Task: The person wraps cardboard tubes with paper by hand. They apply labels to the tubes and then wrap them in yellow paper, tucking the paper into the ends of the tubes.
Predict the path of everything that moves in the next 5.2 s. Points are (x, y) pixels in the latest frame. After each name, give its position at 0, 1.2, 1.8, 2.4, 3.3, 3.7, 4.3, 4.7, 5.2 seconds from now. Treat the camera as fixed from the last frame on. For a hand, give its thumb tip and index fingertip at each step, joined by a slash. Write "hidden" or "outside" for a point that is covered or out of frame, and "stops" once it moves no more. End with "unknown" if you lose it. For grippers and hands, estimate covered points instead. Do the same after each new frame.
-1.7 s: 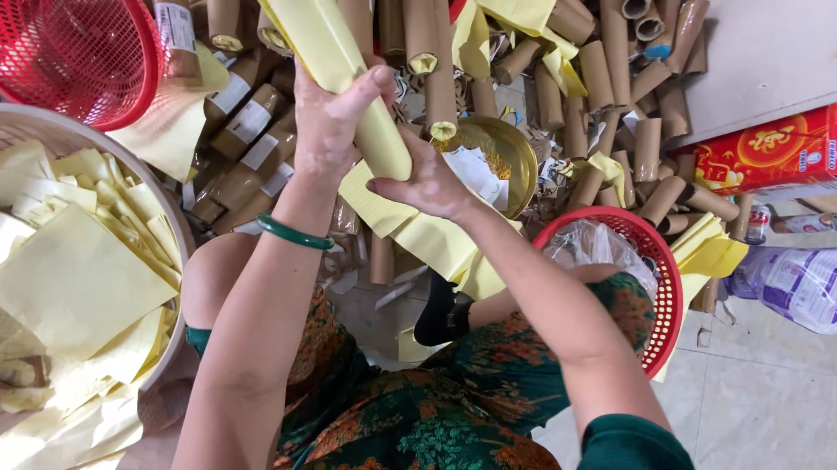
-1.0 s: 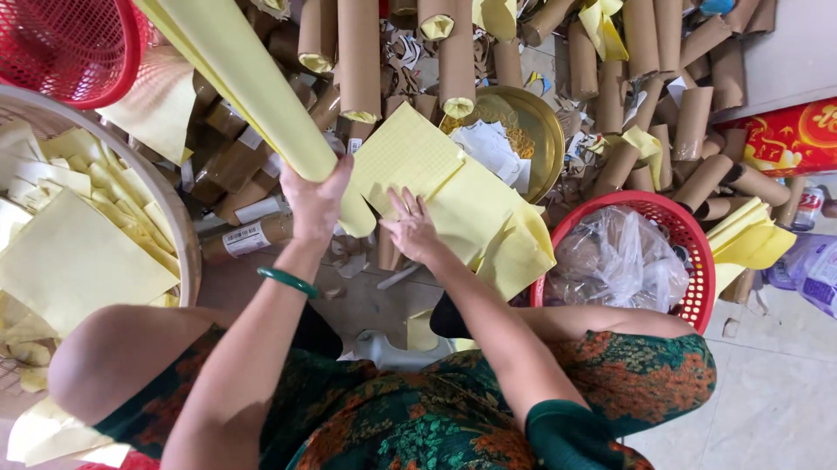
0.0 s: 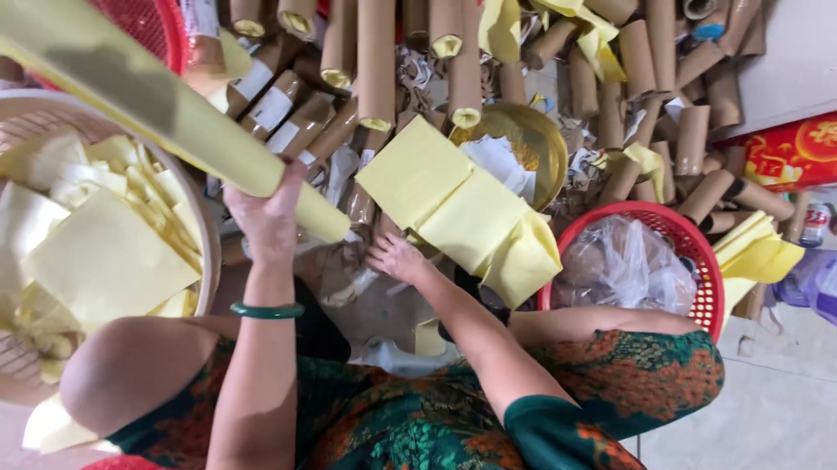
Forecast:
rolled yellow paper: (177, 117) (411, 124) (418, 133) (417, 135) (427, 216) (438, 273) (417, 270) (416, 271) (417, 243)
labeled cardboard tube: (387, 230) (406, 258) (407, 273) (410, 266) (414, 255) (418, 294) (403, 294) (407, 294) (415, 269)
left hand: (297, 160)/(282, 160) (431, 199)/(424, 165) (441, 211)/(434, 176) (426, 241)/(409, 210) (433, 251)/(402, 208) (446, 279)/(423, 232) (431, 288)/(422, 246) (441, 300)/(433, 239) (407, 255)/(422, 248)
right hand: (381, 262)/(368, 255) (383, 261)/(392, 214) (389, 263)/(395, 220) (388, 254)/(397, 219) (437, 283)/(465, 197) (435, 352)/(445, 262) (448, 258)/(439, 230) (420, 272)/(427, 245) (418, 248)/(420, 228)

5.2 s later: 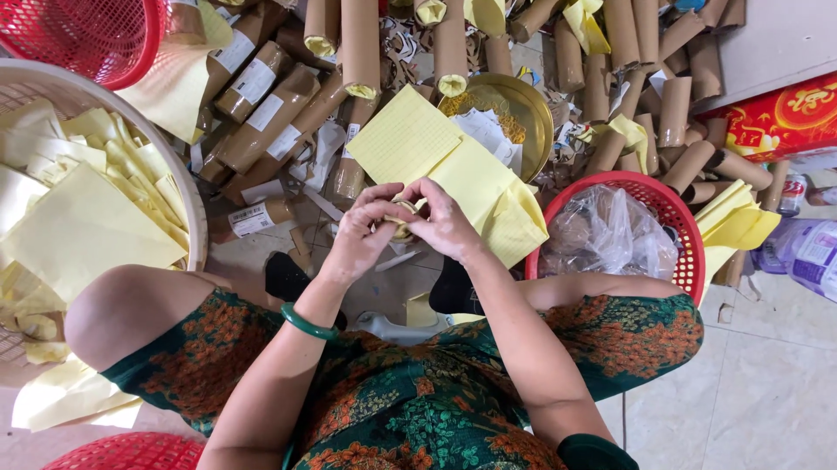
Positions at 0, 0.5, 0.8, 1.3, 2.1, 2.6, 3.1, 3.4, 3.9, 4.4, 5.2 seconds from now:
rolled yellow paper: (404, 214) (394, 218) (398, 223) (397, 202) (393, 192) (403, 200) (399, 202) (406, 203) (417, 207) (416, 199) (426, 203)
labeled cardboard tube: (403, 226) (395, 225) (399, 231) (397, 208) (392, 199) (402, 207) (398, 208) (405, 211) (415, 213) (414, 209) (417, 217)
creased yellow paper sheet: (451, 174) (451, 174) (451, 174) (446, 175) (436, 200) (586, 60) (617, 140) (621, 128) (655, 137) (646, 112) (588, 48)
left hand: (394, 226)/(409, 218) (394, 230)/(400, 224) (417, 255)/(407, 231) (410, 223)/(398, 171) (405, 212)/(387, 167) (415, 219)/(401, 179) (413, 217)/(396, 180) (420, 221)/(402, 178) (435, 232)/(409, 173) (433, 238)/(413, 192) (417, 233)/(403, 198)
right hand: (405, 220)/(407, 200) (404, 205)/(400, 198) (403, 212)/(405, 203) (432, 164)/(429, 164) (431, 175)/(439, 169) (605, 118)/(606, 99) (633, 182)/(638, 159) (638, 186)/(649, 162) (687, 211)/(708, 193) (590, 190)/(649, 178) (434, 218)/(448, 186)

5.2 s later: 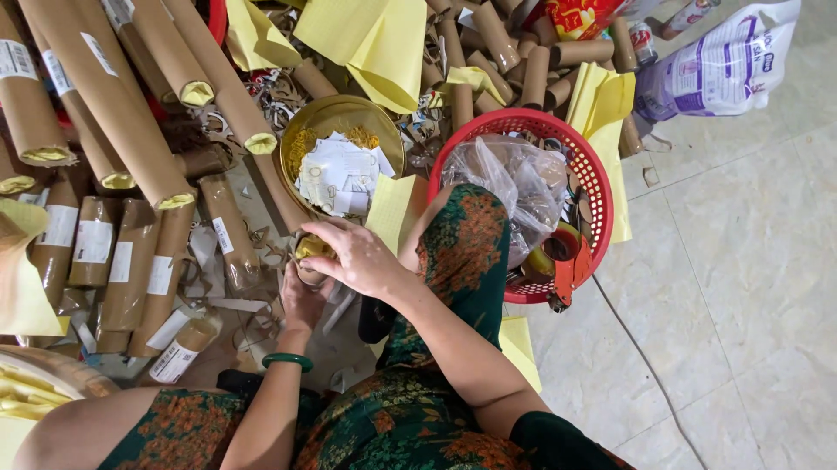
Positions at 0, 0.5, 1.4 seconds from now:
rolled yellow paper: (311, 248) (319, 253) (517, 202)
labeled cardboard tube: (311, 265) (324, 270) (409, 289)
left hand: (334, 274)/(302, 253) (354, 282)/(331, 258) (464, 269)/(452, 214)
right hand: (307, 262)/(305, 227) (318, 255)/(314, 229) (546, 196)/(516, 191)

